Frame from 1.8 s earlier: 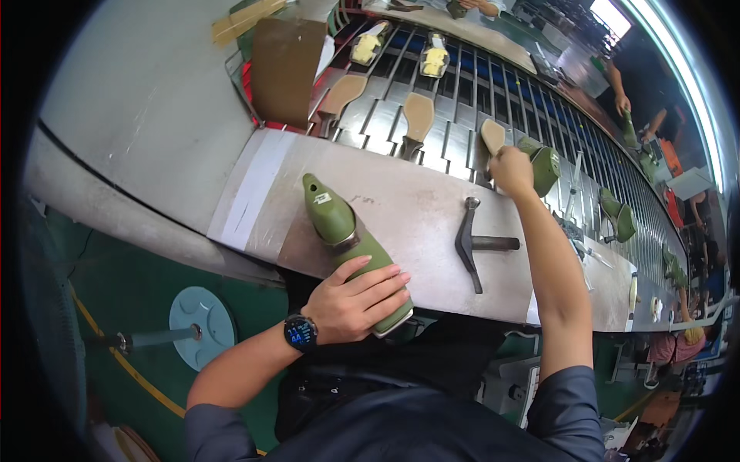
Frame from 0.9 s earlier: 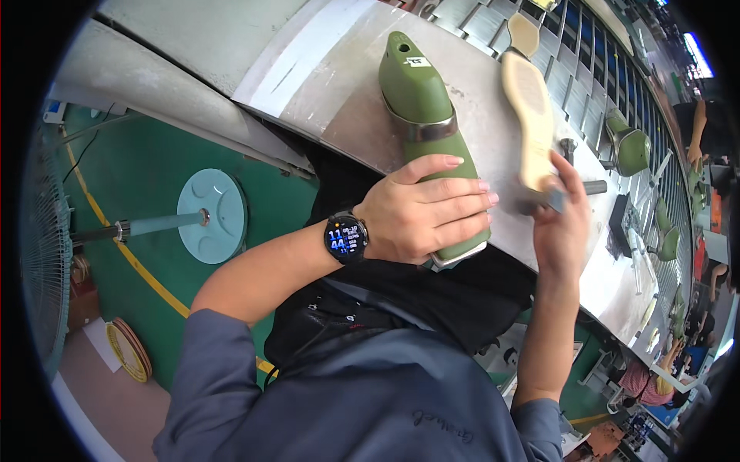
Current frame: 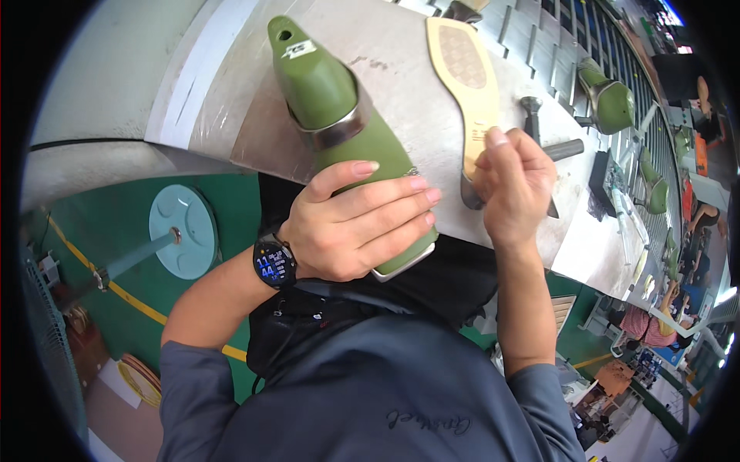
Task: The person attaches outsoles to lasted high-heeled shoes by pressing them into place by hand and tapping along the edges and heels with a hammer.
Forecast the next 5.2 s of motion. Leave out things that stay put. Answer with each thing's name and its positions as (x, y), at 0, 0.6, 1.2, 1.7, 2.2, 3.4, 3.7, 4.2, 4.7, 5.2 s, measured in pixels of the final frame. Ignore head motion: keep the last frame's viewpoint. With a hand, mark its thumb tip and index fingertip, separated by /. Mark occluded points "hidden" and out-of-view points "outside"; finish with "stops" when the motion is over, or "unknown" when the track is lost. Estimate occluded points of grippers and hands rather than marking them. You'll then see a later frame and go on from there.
green shoe last with silver upper: (345, 144) (352, 98) (581, 198) (672, 261) hidden (562, 228) (559, 241) (598, 249) (487, 275) (451, 243)
tan outsole with heel: (474, 104) (490, 224) (525, 301) (526, 274) (530, 274) (594, 222) (597, 224) (531, 353) (462, 384) (355, 317)
left hand: (408, 228)/(419, 214) outside (650, 154)/(642, 41) (614, 460)/(665, 153) unknown
right hand: (495, 124)/(487, 164) (526, 304)/(518, 267) (531, 332)/(495, 295) (531, 322)/(470, 308) (533, 323)/(477, 306) (626, 221)/(572, 190) (628, 225)/(577, 192) (522, 332)/(463, 334) (391, 369)/(407, 351) (408, 314)/(429, 296)

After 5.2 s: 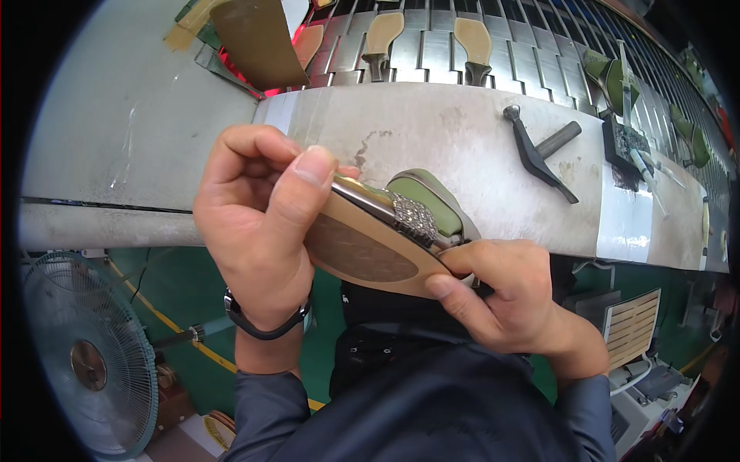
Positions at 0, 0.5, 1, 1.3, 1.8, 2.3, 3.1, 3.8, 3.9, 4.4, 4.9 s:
green shoe last with silver upper: (416, 208) (408, 205) (528, 191) (532, 160) (442, 216) (431, 220) (463, 209) (460, 195) stops
tan outsole with heel: (376, 254) (366, 244) (517, 234) (534, 191) (469, 237) (455, 238) (441, 214) (493, 197) stops
left hand: (310, 148)/(293, 145) (283, 147)/(276, 143) (434, 120)/(479, 95) (364, 131)/(429, 140) (404, 122)/(463, 141) (375, 145)/(466, 140) (418, 92)/(441, 104) (475, 82)/(484, 107) (471, 84)/(483, 105) (469, 84)/(478, 101) (472, 83)/(479, 98)
right hand: (429, 278)/(443, 265) (419, 262)/(442, 257) (473, 244)/(481, 127) (627, 173)/(607, 138) (488, 246)/(505, 181) (474, 206)/(468, 176) (446, 138)/(446, 117) (475, 120)/(484, 102) (476, 119)/(496, 104) (459, 144)/(478, 143) (466, 154)/(494, 152)

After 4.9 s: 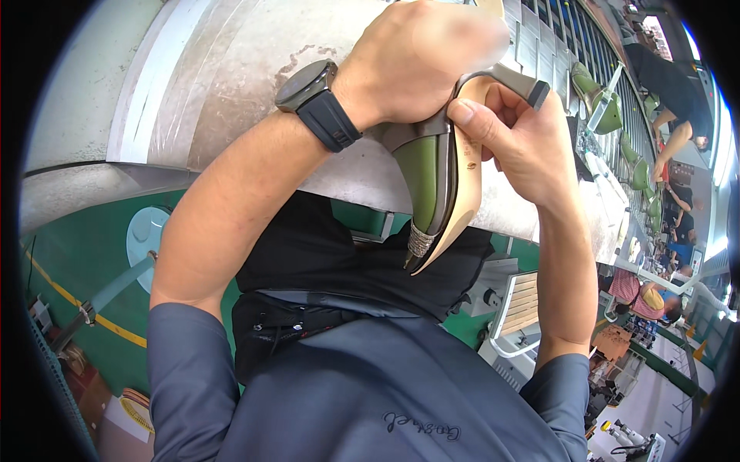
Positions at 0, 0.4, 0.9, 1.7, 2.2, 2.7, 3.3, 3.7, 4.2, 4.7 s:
green shoe last with silver upper: (423, 162) (426, 163) (424, 165) (392, 120) (404, 117) (403, 115) (408, 100) (439, 112) (447, 115) (455, 123)
tan outsole with heel: (467, 167) (469, 173) (469, 176) (387, 170) (403, 162) (401, 166) (425, 145) (461, 136) (467, 137) (467, 139)
black cobbler's hammer: (542, 134) (542, 134) (542, 134) (542, 134) (542, 134) (542, 134) (542, 134) (508, 157) (576, 168) (569, 142)
left hand: (498, 29)/(483, 48) (500, 31)/(485, 50) (504, 32)/(484, 50) (353, 199)/(354, 114) (377, 185)/(371, 124) (384, 160)/(374, 72) (388, 142)/(377, 62) (440, 148)/(484, 53) (434, 152)/(500, 68) (431, 163)/(500, 69)
right hand: (446, 107)/(474, 114) (442, 112)/(465, 122) (443, 129)/(452, 83) (416, 174)/(439, 81) (424, 155)/(460, 74) (435, 155)/(467, 76) (470, 111)/(495, 47) (525, 162)/(508, 124) (567, 144)/(551, 118) (533, 123)/(536, 103)

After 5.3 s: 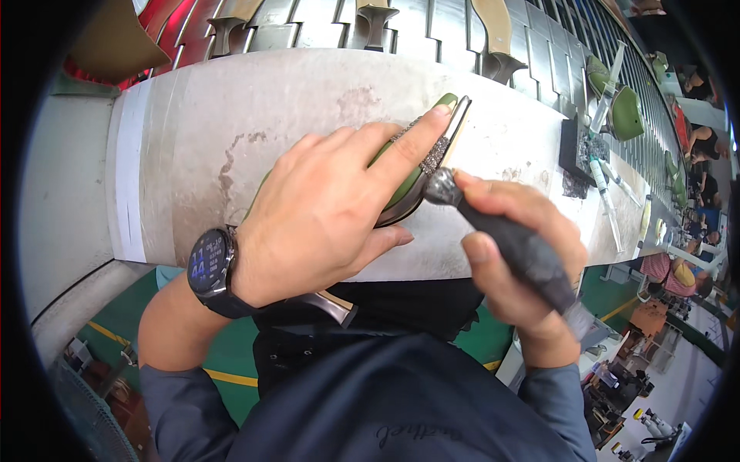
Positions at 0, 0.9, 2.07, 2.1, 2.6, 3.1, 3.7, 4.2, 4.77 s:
green shoe last with silver upper: (405, 187) (373, 184) (400, 179) (395, 171) (469, 220) (320, 333) (280, 208) stops
tan outsole with heel: (416, 208) (388, 224) (428, 191) (427, 179) (529, 211) (484, 386) (324, 202) (325, 208) (323, 197)
black cobbler's hammer: (515, 245) (410, 318) (543, 128) (542, 128) (650, 377) (655, 434) (444, 286) (442, 279) (444, 306)
left hand: (384, 229)/(444, 105) (359, 203)/(368, 137) (410, 198)/(402, 100) (411, 195)/(401, 95) (501, 242)/(630, 69) (458, 310)/(629, 287) (373, 276)/(303, 247) (374, 284)/(319, 254) (345, 266)/(323, 251)
right hand: (462, 232)/(477, 191) (371, 293)/(377, 262) (506, 85)/(488, 81) (499, 84)/(480, 83) (646, 378)/(684, 284) unknown

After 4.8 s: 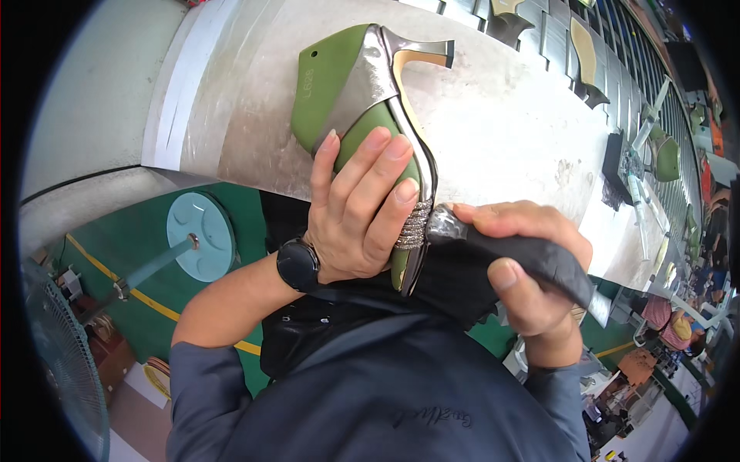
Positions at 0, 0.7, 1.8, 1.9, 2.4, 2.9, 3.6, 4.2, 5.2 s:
green shoe last with silver upper: (368, 133) (374, 136) (378, 137) (375, 138) (377, 139) (373, 135) (521, 24) outside outside
tan outsole with heel: (419, 129) (439, 129) (440, 147) (435, 141) (451, 169) (433, 160) (479, 62) (500, 17) (500, 17)
black cobbler's hammer: (520, 254) (480, 347) (536, 119) (520, 94) (501, 38) (519, 65) (545, 148) stops
tan outsole with heel: (506, 16) (506, 16) (506, 16) (506, 16) (506, 16) (506, 16) (506, 16) (542, 14) outside
left hand: (416, 208)/(413, 177) (417, 201)/(425, 174) (427, 228)/(432, 202) (425, 230)/(433, 205) (430, 234)/(440, 207) (414, 218)/(418, 189) (374, 84)/(367, 34) (407, 165)/(409, 111) (407, 176)/(392, 136)
right hand: (480, 264)/(479, 221) (439, 340)/(448, 304) (500, 123)/(483, 121) (481, 104)/(463, 107) (458, 42)/(447, 57) (465, 74)/(454, 86) (613, 93)/(560, 41) (538, 56)/(547, 43) outside

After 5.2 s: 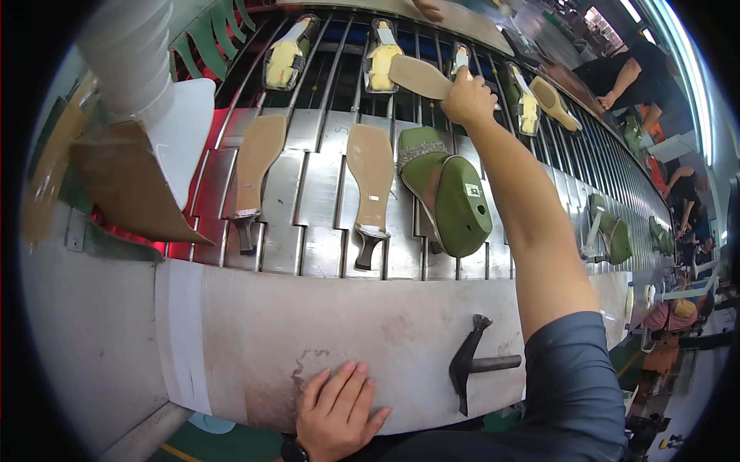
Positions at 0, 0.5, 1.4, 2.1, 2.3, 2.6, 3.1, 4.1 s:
tan outsole with heel: (425, 80) (566, 95) (410, 357) (434, 366) (438, 414) (480, 445) outside outside
green shoe last with silver upper: (460, 59) (517, 100) (265, 409) (292, 434) (303, 459) outside hidden hidden
left hand: (386, 404)/(368, 382) (373, 400)/(354, 371) (248, 441)/(235, 365) (220, 437)/(238, 356) outside/(252, 389) outside/(336, 460) unknown
right hand: (447, 97)/(467, 71) (550, 121)/(547, 105) (448, 362)/(401, 350) (444, 414)/(454, 402) (469, 447)/(452, 419) (465, 456)/(451, 440) outside outside

